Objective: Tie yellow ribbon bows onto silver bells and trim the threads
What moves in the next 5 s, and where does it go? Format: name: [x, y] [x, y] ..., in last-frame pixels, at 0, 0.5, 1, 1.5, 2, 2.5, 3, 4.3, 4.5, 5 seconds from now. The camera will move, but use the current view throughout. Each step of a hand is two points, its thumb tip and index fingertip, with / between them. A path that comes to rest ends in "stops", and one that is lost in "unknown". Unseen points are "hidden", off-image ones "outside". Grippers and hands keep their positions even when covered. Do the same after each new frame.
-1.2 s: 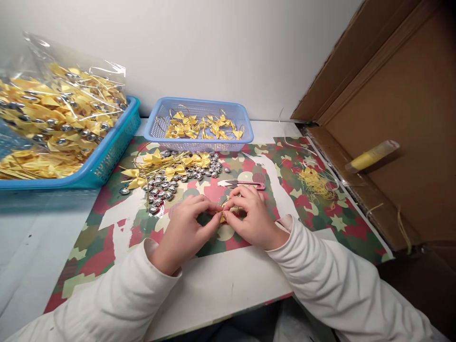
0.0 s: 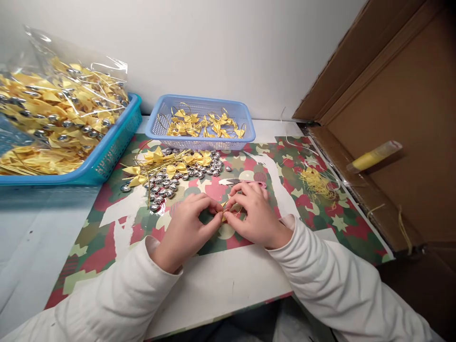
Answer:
pink thread snips: [245, 182] [245, 182] [245, 182] [245, 182] [245, 182] [245, 182] [247, 184] [248, 186] [239, 210] [240, 211]
left hand: [222, 212]/[222, 215] [223, 211]/[222, 217] [223, 212]/[221, 219] [222, 212]/[220, 219] [226, 212]/[223, 215] [224, 210]/[223, 219] [222, 211]/[221, 220] [223, 213]/[231, 211] [222, 212]/[231, 207] [222, 213]/[230, 206]
right hand: [227, 212]/[228, 213] [229, 207]/[230, 212] [230, 208]/[230, 213] [227, 209]/[225, 212] [226, 206]/[227, 211] [225, 208]/[226, 213] [242, 185]/[246, 177] [251, 186]/[254, 199] [239, 210]/[252, 219] [236, 211]/[247, 219]

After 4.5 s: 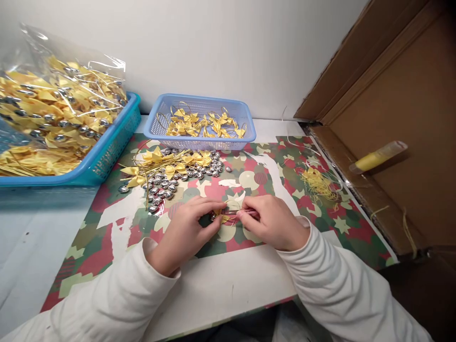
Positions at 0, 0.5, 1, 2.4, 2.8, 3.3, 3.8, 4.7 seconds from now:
yellow ribbon bow with silver bell and thread loop: [221, 218] [221, 216] [222, 216] [221, 216] [226, 209] [230, 211] [230, 209] [227, 212]
pink thread snips: [239, 212] [240, 212] [241, 212] [251, 189] [263, 188] stops
left hand: [222, 214]/[231, 209] [222, 215]/[230, 208] [223, 215]/[230, 208] [217, 214]/[216, 204] [220, 212]/[219, 214] [225, 213]/[226, 212] [219, 217]/[226, 217] [213, 219]/[215, 223]
right hand: [240, 211]/[253, 221] [236, 213]/[248, 220] [234, 213]/[248, 220] [243, 192]/[242, 188] [238, 208]/[227, 200] [243, 208]/[236, 207] [234, 218]/[233, 218] [236, 216]/[237, 225]

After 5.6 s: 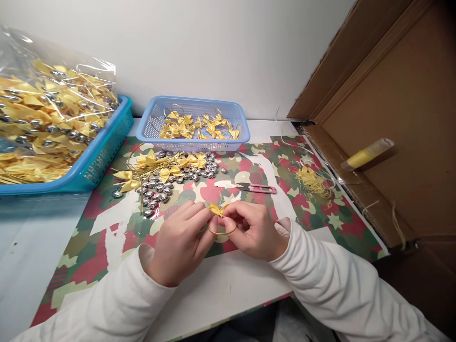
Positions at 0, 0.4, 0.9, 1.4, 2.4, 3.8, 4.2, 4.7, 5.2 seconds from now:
yellow ribbon bow with silver bell and thread loop: [217, 211] [217, 214] [219, 214] [217, 220] [226, 225] [225, 226] [227, 224] stops
left hand: [214, 216]/[208, 236] [214, 217]/[206, 241] [209, 217]/[202, 242] [216, 219]/[213, 221] [227, 226]/[222, 231] [213, 231]/[221, 235] [212, 233]/[220, 236] [214, 233]/[223, 238] [216, 231]/[225, 234]
right hand: [224, 221]/[223, 226] [229, 220]/[230, 230] [231, 221]/[235, 230] [227, 224]/[227, 233] [230, 214]/[232, 224] [227, 238]/[225, 240] [227, 235]/[230, 238] [229, 222]/[233, 231] [227, 227]/[233, 232]

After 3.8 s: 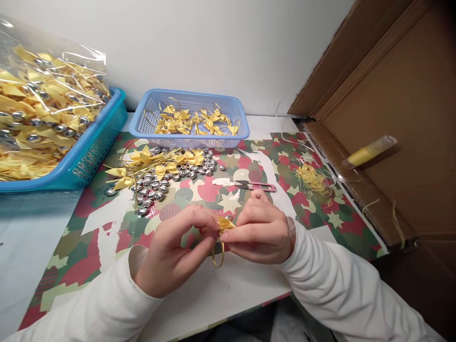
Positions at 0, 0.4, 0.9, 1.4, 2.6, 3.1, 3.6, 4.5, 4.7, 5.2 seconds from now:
yellow ribbon bow with silver bell and thread loop: [223, 226] [225, 223] [224, 221] [225, 221] [220, 214] [216, 211] [219, 216] [220, 209] [223, 206] [224, 202]
left hand: [210, 231]/[218, 236] [210, 233]/[217, 236] [212, 233]/[220, 239] [214, 231]/[223, 235] [215, 223]/[216, 221] [220, 218]/[211, 217] [218, 214]/[217, 218] [211, 213]/[212, 220] [206, 209]/[206, 217] [204, 205]/[202, 215]
right hand: [225, 239]/[223, 241] [225, 235]/[228, 239] [227, 222]/[231, 232] [225, 228]/[231, 232] [226, 217]/[227, 225] [228, 214]/[231, 206] [225, 214]/[221, 210] [227, 206]/[227, 208] [235, 202]/[236, 205] [240, 197]/[242, 203]

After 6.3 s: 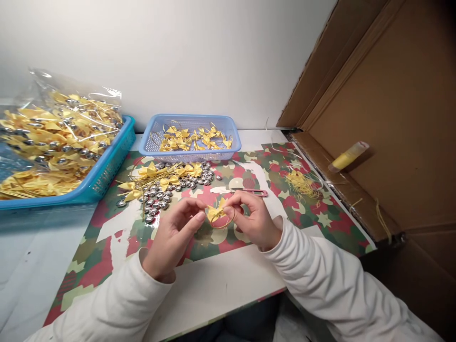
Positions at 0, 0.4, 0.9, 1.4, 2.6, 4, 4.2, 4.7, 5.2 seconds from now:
yellow ribbon bow with silver bell and thread loop: [217, 212] [215, 217] [214, 210] [211, 218] [217, 219] [219, 227] stops
left hand: [207, 211]/[207, 212] [217, 216]/[212, 211] [215, 215]/[206, 213] [213, 220]/[208, 215] [213, 222]/[212, 222] [214, 224]/[215, 234] [208, 225]/[216, 241] [208, 233]/[221, 248] [207, 234]/[218, 247]
right hand: [224, 208]/[225, 213] [221, 213]/[222, 219] [213, 228]/[223, 229] [224, 218]/[222, 222] [226, 220]/[229, 230] [224, 225]/[224, 224] [225, 225]/[223, 225] [225, 223]/[224, 227] [222, 225]/[223, 229]

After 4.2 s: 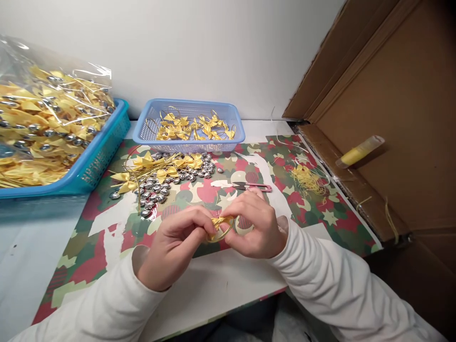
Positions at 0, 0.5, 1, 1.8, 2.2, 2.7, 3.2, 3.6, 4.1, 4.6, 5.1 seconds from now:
yellow ribbon bow with silver bell and thread loop: [220, 223] [219, 226] [219, 227] [216, 221] [218, 218] [224, 123] hidden hidden hidden hidden hidden
left hand: [209, 222]/[217, 240] [209, 231]/[223, 248] [208, 231]/[219, 246] [205, 221]/[211, 220] [205, 217]/[210, 225] [201, 202]/[205, 199] [223, 239]/[224, 244] [188, 194]/[190, 199] [196, 202]/[197, 202] [193, 196]/[192, 199] [198, 201]/[195, 199]
right hand: [227, 223]/[225, 222] [228, 220]/[226, 225] [224, 223]/[225, 226] [223, 215]/[224, 219] [222, 211]/[227, 224] [221, 123]/[225, 125] [212, 136]/[214, 136] [226, 180]/[223, 182] [231, 218]/[231, 213] [227, 215]/[229, 214] [359, 135]/[364, 130]

